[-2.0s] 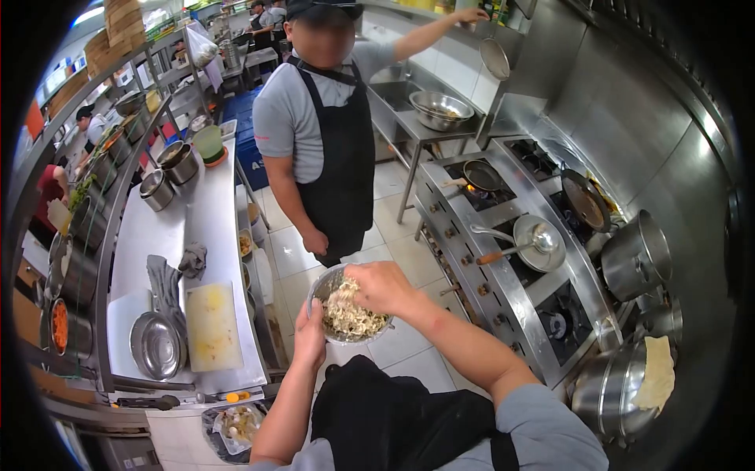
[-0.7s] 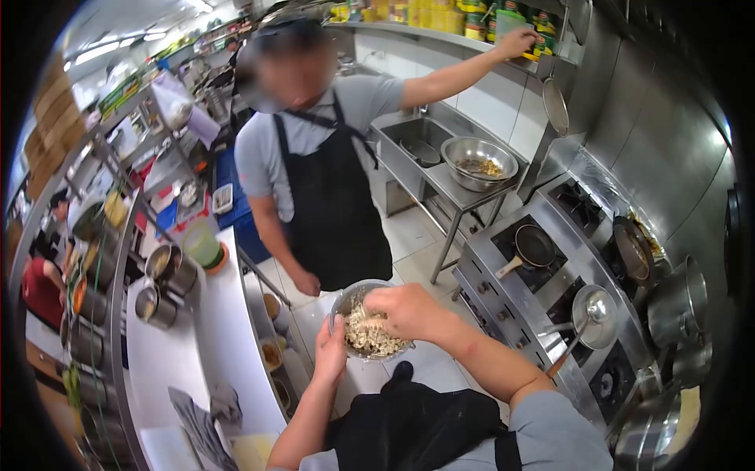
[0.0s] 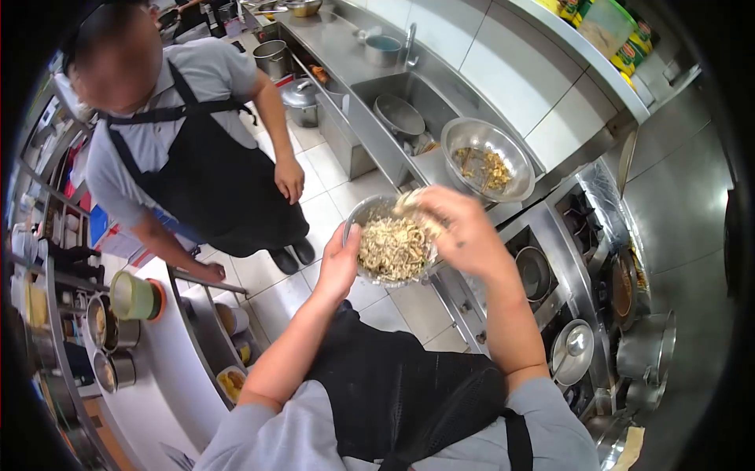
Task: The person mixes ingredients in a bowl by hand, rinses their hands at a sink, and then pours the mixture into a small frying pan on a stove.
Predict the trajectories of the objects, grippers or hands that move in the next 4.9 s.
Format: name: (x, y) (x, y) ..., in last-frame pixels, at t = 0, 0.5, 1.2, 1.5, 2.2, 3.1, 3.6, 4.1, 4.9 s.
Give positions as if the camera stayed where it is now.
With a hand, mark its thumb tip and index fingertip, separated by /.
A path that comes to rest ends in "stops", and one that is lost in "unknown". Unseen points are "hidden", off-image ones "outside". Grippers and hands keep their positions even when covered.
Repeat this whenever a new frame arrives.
small steel mixing bowl: (393, 240) (392, 117) (351, 69) (344, 59) (334, 50) (338, 57) (353, 66) (360, 61) (365, 69)
shredded food mixture in batter: (393, 247) (391, 107) (353, 71) (345, 61) (335, 52) (338, 58) (353, 68) (361, 62) (365, 71)
left hand: (357, 226)/(367, 222) (370, 102)/(378, 108) (335, 61)/(339, 66) (329, 49)/(334, 55) (320, 40)/(324, 46) (325, 47)/(330, 53) (342, 58)/(346, 63) (348, 52)/(353, 57) (354, 60)/(358, 65)
right hand: (438, 229)/(417, 206) (406, 108)/(404, 97) (417, 62)/(419, 62) (402, 79)/(401, 78) (395, 93)/(398, 97) (395, 80)/(398, 91) (389, 65)/(391, 72) outside/(365, 3) (378, 35)/(377, 39)

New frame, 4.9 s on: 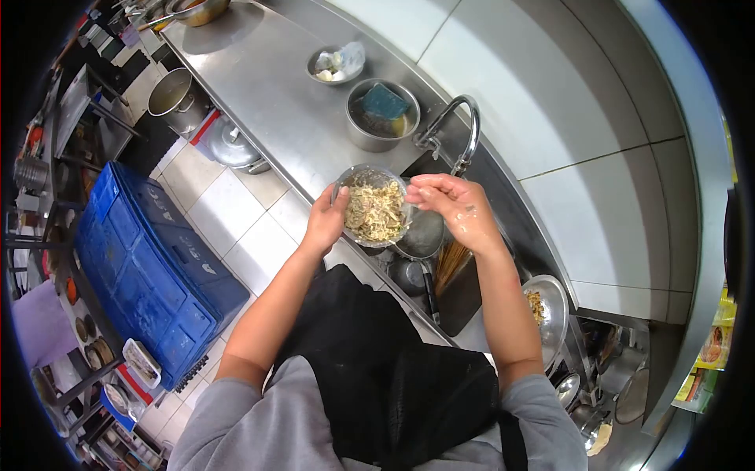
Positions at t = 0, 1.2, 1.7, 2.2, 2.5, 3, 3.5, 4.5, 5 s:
small steel mixing bowl: (373, 206) (416, 232) (463, 272) (467, 287) (481, 290) (488, 292) (497, 300) (500, 300) (503, 290)
shredded food mixture in batter: (375, 212) (406, 237) (464, 278) (466, 292) (476, 286) (484, 293) (488, 299) (492, 299) (506, 297)
left hand: (348, 189)/(351, 185) (399, 205)/(406, 205) (452, 246)/(454, 242) (461, 265)/(459, 262) (477, 261)/(477, 262) (493, 260)/(490, 263) (505, 269)/(503, 268) stops
right hand: (424, 189)/(415, 183) (407, 255)/(407, 212) (462, 298)/(478, 263) (467, 314)/(482, 279) (467, 300)/(489, 272) (489, 288)/(504, 270) (488, 297)/(504, 276) (485, 306)/(498, 286) (504, 308)/(522, 282)

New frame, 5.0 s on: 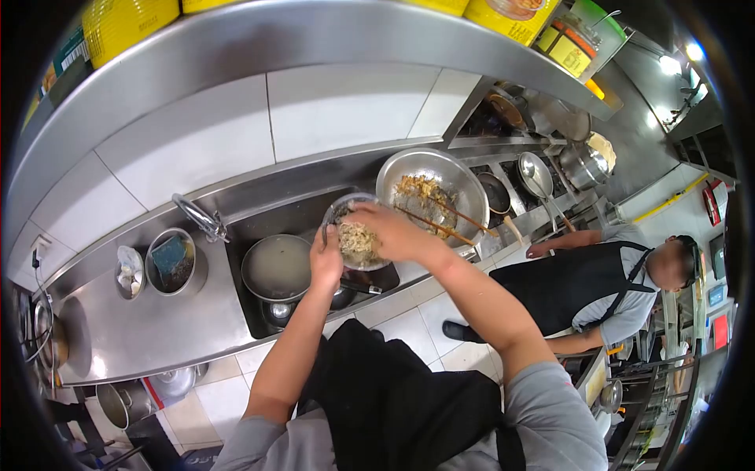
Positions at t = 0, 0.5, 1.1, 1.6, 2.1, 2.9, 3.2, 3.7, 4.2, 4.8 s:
left hand: (330, 226)/(340, 226) (331, 229)/(337, 227) (326, 228)/(333, 223) (325, 231)/(333, 229) (329, 230)/(334, 227) (336, 225)/(339, 218) (332, 225)/(336, 219) (333, 223)/(338, 217) (323, 230)/(323, 224) (331, 237)/(335, 232)
right hand: (370, 243)/(349, 218) (366, 258)/(351, 213) (368, 253)/(354, 211) (369, 254)/(356, 220) (367, 252)/(347, 223) (366, 250)/(357, 215) (364, 251)/(358, 215) (368, 249)/(367, 214) (356, 264)/(351, 221) (363, 262)/(355, 233)

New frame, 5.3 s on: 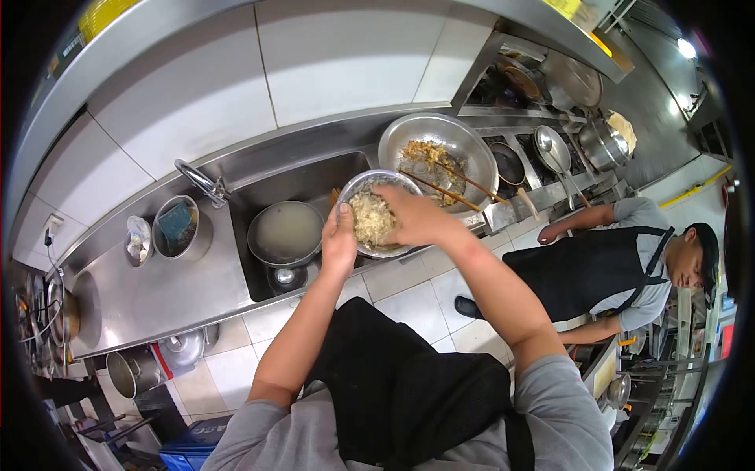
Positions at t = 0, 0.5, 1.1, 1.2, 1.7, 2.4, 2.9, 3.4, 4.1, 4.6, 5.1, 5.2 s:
small steel mixing bowl: (382, 213) (410, 226) (399, 217) (397, 215) (396, 210) (411, 223) (404, 223) (403, 229) (464, 242) (521, 226) (532, 187) (539, 177)
shredded food mixture in batter: (373, 218) (416, 235) (406, 226) (404, 222) (395, 215) (407, 235) (399, 241) (398, 242) (465, 249) (513, 231) (528, 190) (534, 182)
left hand: (344, 204)/(352, 200) (379, 222)/(384, 214) (365, 209)/(371, 202) (363, 206)/(369, 200) (363, 198)/(373, 193) (380, 203)/(387, 204) (374, 203)/(383, 204) (376, 213)/(381, 213) (435, 220)/(441, 224) (508, 205)/(503, 204) (523, 161)/(515, 163) (531, 152)/(524, 156)
right hand: (392, 231)/(380, 193) (437, 244)/(421, 220) (423, 215)/(409, 194) (419, 213)/(410, 186) (411, 220)/(397, 187) (404, 251)/(386, 222) (398, 247)/(384, 230) (406, 253)/(392, 229) (467, 261)/(458, 232) (510, 237)/(513, 212) (524, 197)/(525, 174) (532, 187)/(530, 166)

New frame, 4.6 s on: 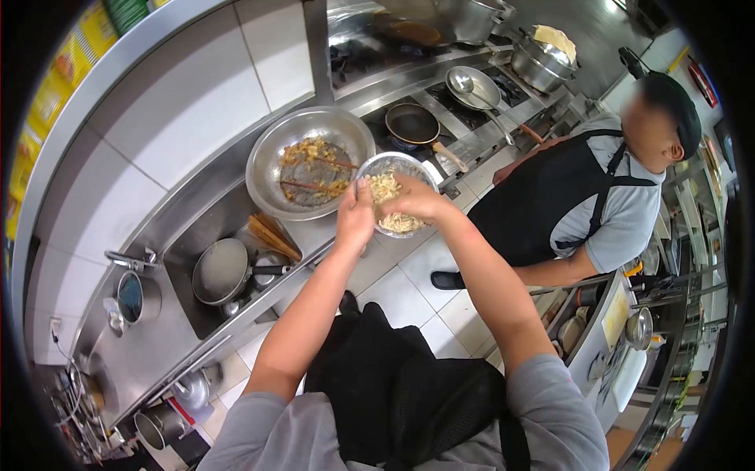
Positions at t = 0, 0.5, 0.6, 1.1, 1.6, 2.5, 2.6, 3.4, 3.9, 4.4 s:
small steel mixing bowl: (396, 194) (409, 142) (413, 128) (414, 101) (428, 86) (372, 96) (373, 97) (275, 165) (263, 192) (261, 208)
shredded food mixture in batter: (393, 203) (403, 148) (407, 137) (410, 110) (419, 119) (412, 125) stops
left hand: (363, 179)/(370, 178) (379, 120)/(382, 124) (384, 106)/(388, 113) (399, 79)/(396, 84) (420, 79)/(421, 70) (349, 92)/(345, 98) (347, 92)/(343, 98) (264, 173)/(260, 180) (256, 206)/(254, 208) (254, 221)/(253, 225)
right hand: (382, 214)/(393, 181) (394, 160)/(398, 132) (402, 143)/(401, 120) (399, 103)/(400, 94) (408, 107)/(401, 99) (418, 123)/(409, 120) (417, 119)/(410, 117) (428, 122)/(425, 118) (429, 119)/(424, 113) (428, 126)/(426, 126)

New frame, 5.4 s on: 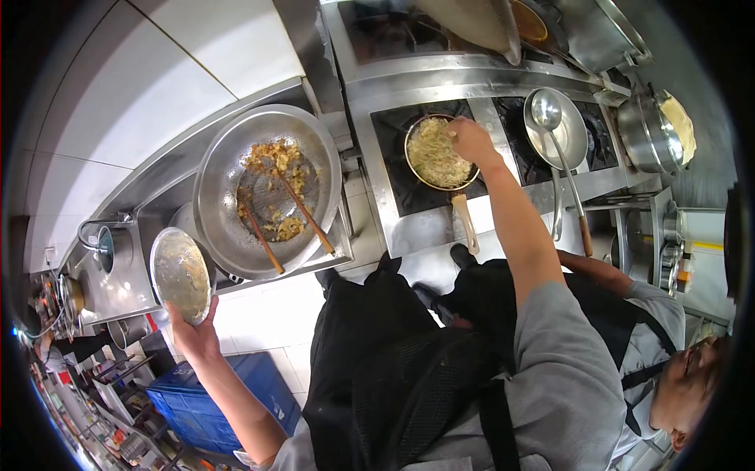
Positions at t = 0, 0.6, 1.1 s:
right hand: (460, 140)/(446, 131) (470, 165)/(466, 160) (474, 154)/(468, 141)

